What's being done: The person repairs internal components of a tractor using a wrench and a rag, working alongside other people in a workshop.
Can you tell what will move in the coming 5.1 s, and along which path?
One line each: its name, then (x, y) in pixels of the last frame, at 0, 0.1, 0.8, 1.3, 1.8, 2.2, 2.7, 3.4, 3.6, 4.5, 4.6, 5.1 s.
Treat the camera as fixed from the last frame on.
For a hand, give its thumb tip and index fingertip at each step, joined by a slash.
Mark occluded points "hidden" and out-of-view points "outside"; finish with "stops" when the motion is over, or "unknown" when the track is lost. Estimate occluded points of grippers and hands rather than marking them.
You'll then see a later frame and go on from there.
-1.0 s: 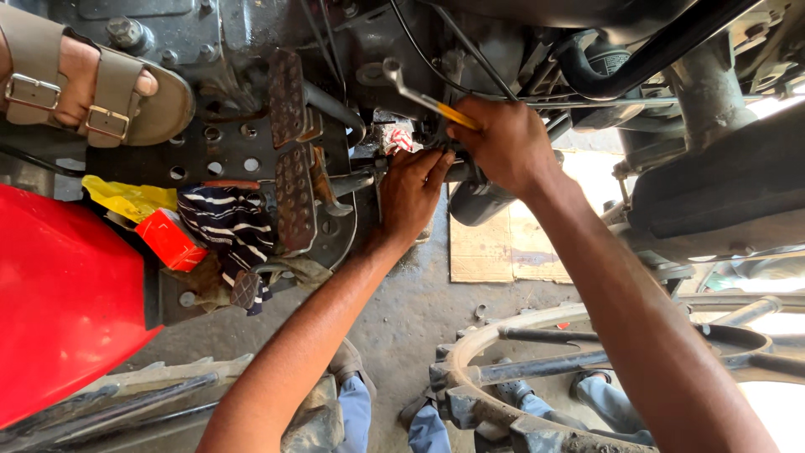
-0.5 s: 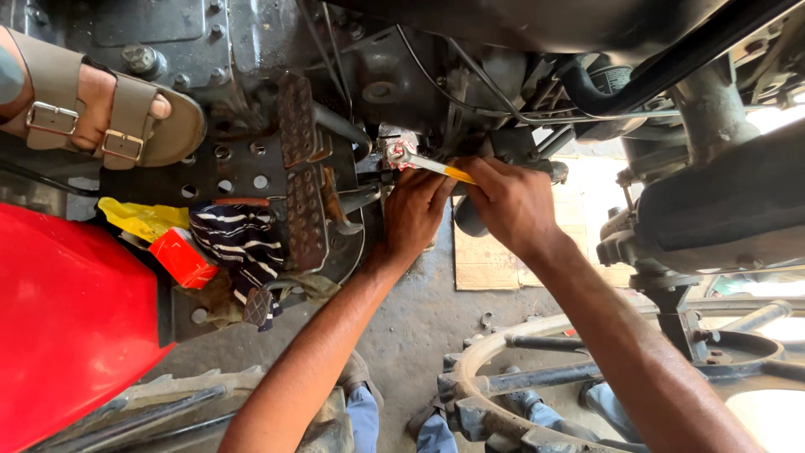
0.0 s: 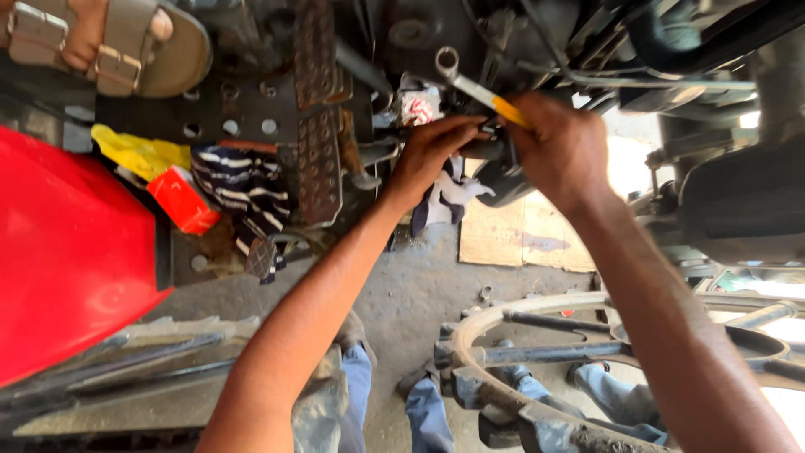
ring wrench with yellow band: (508, 111) (507, 109) (501, 117) (501, 117) (572, 160) (560, 116) (611, 69) (589, 99) (549, 135) (484, 200) (482, 197) (476, 199)
white and navy rag: (447, 198) (447, 196) (438, 200) (429, 201) (432, 203) (429, 201) (433, 182) (443, 183) (441, 186) (441, 184) (439, 182) (429, 197)
left hand: (471, 131)/(484, 122) (469, 132)/(482, 122) (475, 136)/(485, 129) (475, 132)/(484, 134) (477, 127)/(481, 137) (478, 126)/(482, 135) (484, 125)/(488, 118) (488, 123)/(500, 121) (487, 115)/(496, 120) (488, 123)/(499, 120) (489, 123)/(500, 120) (456, 134)/(478, 125)
right hand: (507, 119)/(508, 108) (506, 119)/(508, 110) (502, 128)/(507, 122) (505, 129)/(507, 113) (597, 171)/(565, 165) (597, 122)/(604, 126) (577, 139)/(576, 111) (550, 127)/(552, 125) (556, 155)/(537, 144) (474, 212)/(471, 230) (471, 210)/(469, 230) (466, 211)/(461, 227)

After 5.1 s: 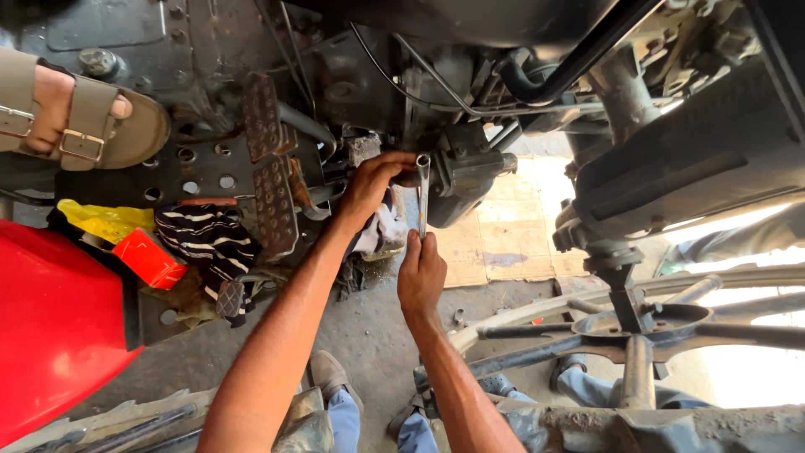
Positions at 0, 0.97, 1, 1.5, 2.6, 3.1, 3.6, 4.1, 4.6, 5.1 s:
ring wrench with yellow band: (423, 221) (423, 219) (423, 220) (424, 218) (428, 225) (478, 278) (475, 307) (495, 303) outside outside
white and navy rag: (382, 226) (394, 226) (393, 227) (393, 230) (392, 230) (391, 197) (406, 185) (397, 258) outside outside
left hand: (397, 169)/(415, 159) (413, 157)/(423, 164) (413, 157)/(422, 164) (417, 156)/(424, 167) (409, 154)/(415, 157) (414, 161)/(416, 160) (401, 143)/(396, 139) (424, 230)/(415, 226) outside outside
right hand: (415, 233)/(414, 248) (413, 231)/(410, 244) (412, 231)/(411, 244) (415, 230)/(414, 241) (423, 239)/(430, 255) (458, 288)/(451, 309) (455, 324)/(447, 344) (475, 325)/(458, 321) outside outside

